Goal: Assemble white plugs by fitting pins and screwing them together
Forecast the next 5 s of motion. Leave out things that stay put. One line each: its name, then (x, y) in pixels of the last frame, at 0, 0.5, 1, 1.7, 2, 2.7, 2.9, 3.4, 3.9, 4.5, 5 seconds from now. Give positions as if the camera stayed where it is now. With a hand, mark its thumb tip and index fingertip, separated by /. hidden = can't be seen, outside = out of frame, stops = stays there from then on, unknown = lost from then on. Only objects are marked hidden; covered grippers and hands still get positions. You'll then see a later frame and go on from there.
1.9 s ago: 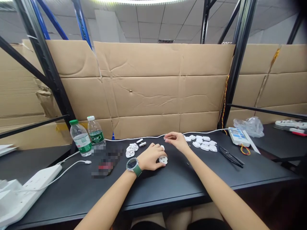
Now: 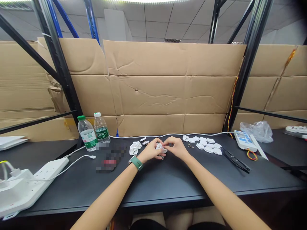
left hand: (166, 148)/(164, 145) (165, 144)/(166, 145) (158, 142)/(160, 141) (158, 141)/(160, 140) (157, 141)/(160, 140) (158, 142)/(160, 141) (158, 142)/(160, 141) (158, 141)/(160, 141) (160, 142)/(162, 142) (163, 143)/(165, 144) (162, 143)/(165, 144)
right hand: (163, 146)/(162, 146) (163, 146)/(162, 147) (164, 159)/(163, 158) (164, 159)/(162, 159) (163, 160)/(162, 160) (163, 158)/(161, 160) (164, 157)/(162, 160) (165, 157)/(163, 159) (165, 146)/(163, 147) stops

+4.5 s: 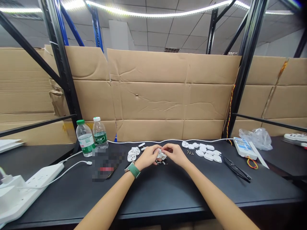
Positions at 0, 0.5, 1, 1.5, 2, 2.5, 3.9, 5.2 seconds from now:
white round plug housing: (160, 153) (160, 153) (160, 154) (160, 154) (160, 154) (160, 155) (157, 153) (154, 150)
small red and blue screwdriver: hidden hidden hidden hidden hidden hidden (173, 148) (168, 141)
left hand: (162, 149)/(165, 150) (161, 149)/(165, 150) (162, 150)/(165, 151) (162, 150)/(165, 150) (162, 150)/(165, 151) (162, 151)/(166, 152) (161, 149)/(163, 149) (156, 147)/(157, 146)
right hand: (162, 151)/(161, 151) (163, 151)/(162, 153) (162, 152)/(161, 153) (164, 151)/(162, 152) (163, 152)/(162, 153) (162, 152)/(161, 153) (172, 142)/(172, 144) (173, 140)/(171, 140)

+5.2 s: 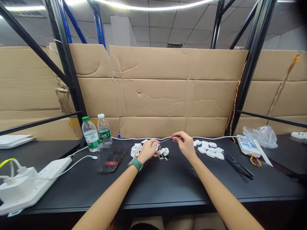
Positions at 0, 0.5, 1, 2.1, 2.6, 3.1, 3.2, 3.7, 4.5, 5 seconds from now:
white round plug housing: (156, 146) (156, 146) (155, 146) (154, 145) (152, 144) (154, 144) (154, 145) (155, 145) (151, 140) (149, 146)
small red and blue screwdriver: (170, 138) (170, 139) (169, 140) (168, 144) (167, 144) (165, 144) (165, 145) (169, 144) (167, 141) hidden
left hand: (158, 143)/(160, 143) (158, 143)/(160, 143) (157, 143)/(159, 143) (155, 143)/(158, 143) (154, 142)/(157, 142) (156, 143)/(159, 142) (156, 144)/(159, 142) (156, 146)/(160, 143) (152, 141)/(156, 139) (149, 150)/(154, 154)
right hand: (175, 137)/(174, 137) (175, 138)/(173, 137) (172, 140)/(170, 139) (169, 144)/(169, 145) (168, 147)/(168, 146) (168, 144)/(170, 150) (168, 143)/(171, 150) (169, 144)/(169, 146) (169, 141)/(169, 143) (174, 139)/(173, 141)

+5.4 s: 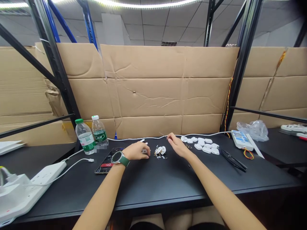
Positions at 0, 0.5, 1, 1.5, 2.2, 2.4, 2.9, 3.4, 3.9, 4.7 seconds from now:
white round plug housing: (144, 151) (147, 152) (150, 149) (153, 147) (153, 146) (153, 145) (156, 150) (157, 150) (157, 150) (154, 147)
small red and blue screwdriver: hidden hidden hidden (172, 145) (176, 141) (177, 141) (177, 140) (168, 145) (167, 146) (172, 142)
left hand: (148, 158)/(149, 156) (150, 156)/(151, 157) (159, 150)/(160, 152) (156, 148)/(160, 147) (156, 149)/(160, 145) (156, 150)/(159, 143) (161, 156)/(162, 146) (161, 155)/(162, 144) (159, 156)/(165, 148) (157, 151)/(160, 144)
right hand: (169, 139)/(168, 140) (167, 142)/(167, 144) (161, 152)/(161, 151) (179, 149)/(178, 150) (170, 150)/(168, 146) (171, 149)/(169, 147) (170, 146)/(170, 145) (162, 147)/(161, 147) (161, 148)/(161, 148) (174, 144)/(175, 146)

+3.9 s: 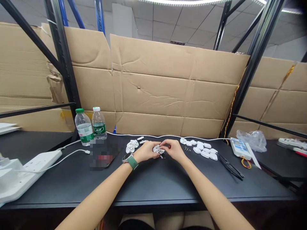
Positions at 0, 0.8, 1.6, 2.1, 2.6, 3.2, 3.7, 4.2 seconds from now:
white round plug housing: (156, 149) (153, 145) (152, 145) (152, 146) (153, 146) (156, 149) stops
small red and blue screwdriver: (166, 146) (171, 142) hidden hidden (167, 153) (167, 146) stops
left hand: (158, 155)/(164, 148) (156, 150)/(159, 143) (154, 148)/(157, 142) (154, 149)/(158, 143) (155, 149)/(158, 143) (160, 152)/(162, 148) (162, 154)/(165, 148) (162, 154)/(166, 147)
right hand: (161, 147)/(160, 147) (173, 145)/(174, 147) (165, 159)/(164, 159) (164, 160)/(162, 159) (164, 159)/(162, 159) (162, 148)/(161, 148) stops

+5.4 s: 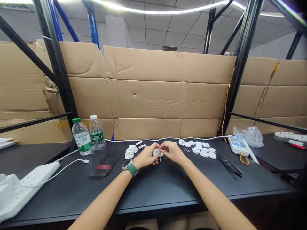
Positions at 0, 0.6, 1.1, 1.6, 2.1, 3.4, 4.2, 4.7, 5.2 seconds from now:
small red and blue screwdriver: (165, 149) (165, 150) (166, 148) (167, 147) (167, 147) (165, 141) stops
left hand: (163, 155)/(161, 151) (164, 156)/(162, 151) (163, 157)/(161, 152) (163, 153)/(162, 152) (163, 151)/(161, 152) (156, 146)/(154, 145) stops
right hand: (161, 150)/(160, 151) (160, 152)/(160, 152) (160, 151)/(162, 153) (159, 152)/(165, 149) (159, 153)/(165, 150) (168, 139)/(167, 142) stops

